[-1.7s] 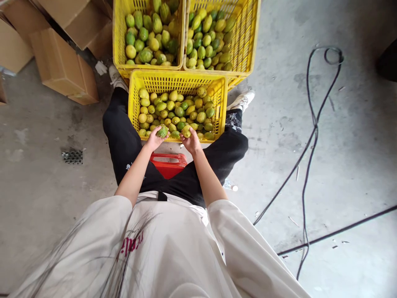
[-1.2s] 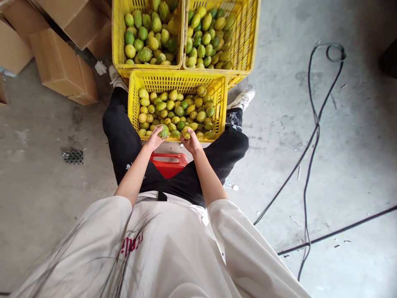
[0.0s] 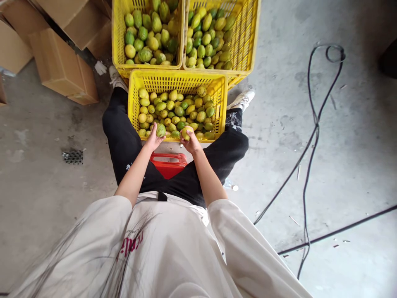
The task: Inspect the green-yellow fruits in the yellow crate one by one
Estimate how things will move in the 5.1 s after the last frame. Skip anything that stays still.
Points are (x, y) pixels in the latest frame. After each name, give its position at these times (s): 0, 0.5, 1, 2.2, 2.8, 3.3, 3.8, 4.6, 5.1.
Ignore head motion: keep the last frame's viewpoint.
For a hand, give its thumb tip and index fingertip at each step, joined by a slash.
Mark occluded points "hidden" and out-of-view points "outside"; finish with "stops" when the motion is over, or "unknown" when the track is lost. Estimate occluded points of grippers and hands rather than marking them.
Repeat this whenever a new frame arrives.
wrinkled green lemon: (160, 130) (162, 130) (161, 131) (159, 129) (159, 129) outside hidden hidden hidden
shallow yellow plastic crate: (177, 106) (177, 106) (177, 106) (177, 106) (177, 106) (177, 106) (177, 106) (175, 102) (170, 114)
left hand: (156, 119)/(161, 125) (158, 126)/(164, 121) (162, 123)/(162, 125) (156, 125)/(157, 120) (155, 127)/(156, 121) (107, 27)/(123, 18) (171, 142)/(169, 137) (170, 136)/(167, 137) (166, 145)/(164, 139)
right hand: (183, 128)/(186, 128) (191, 125)/(187, 125) (187, 125)/(186, 127) (191, 121)/(187, 118) (180, 117)/(180, 117) (178, 137)/(181, 134) (179, 137)/(182, 132) (179, 135)/(182, 131) (173, 145)/(176, 140)

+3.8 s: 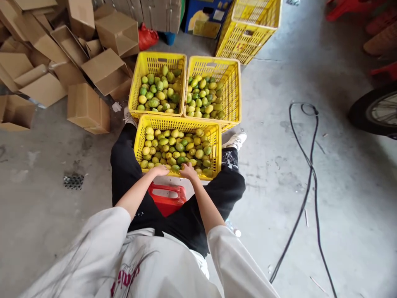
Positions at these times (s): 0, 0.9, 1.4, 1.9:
shallow yellow plastic crate: (177, 147) (177, 144) (172, 155) (173, 157)
right hand: (179, 170)/(182, 166) (179, 167)/(182, 164) (173, 178)/(176, 173) (172, 177)/(175, 172)

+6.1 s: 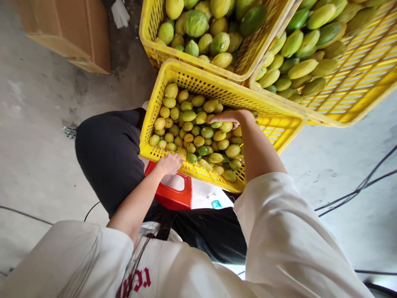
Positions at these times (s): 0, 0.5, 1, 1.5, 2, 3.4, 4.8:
shallow yellow plastic crate: (214, 128) (211, 126) (205, 133) stops
large yellow lemon: hidden (215, 133) (236, 214) (204, 199) (193, 160) (191, 159) (201, 157)
smooth green lemon: hidden (240, 129) (309, 237) (249, 229) (268, 180) (253, 190) (234, 179)
left hand: (177, 165)/(179, 163) (176, 167)/(178, 160) (196, 167)/(210, 153) (206, 189)/(216, 174) (196, 165)/(199, 150) (196, 152)/(199, 149) (190, 146)/(206, 151)

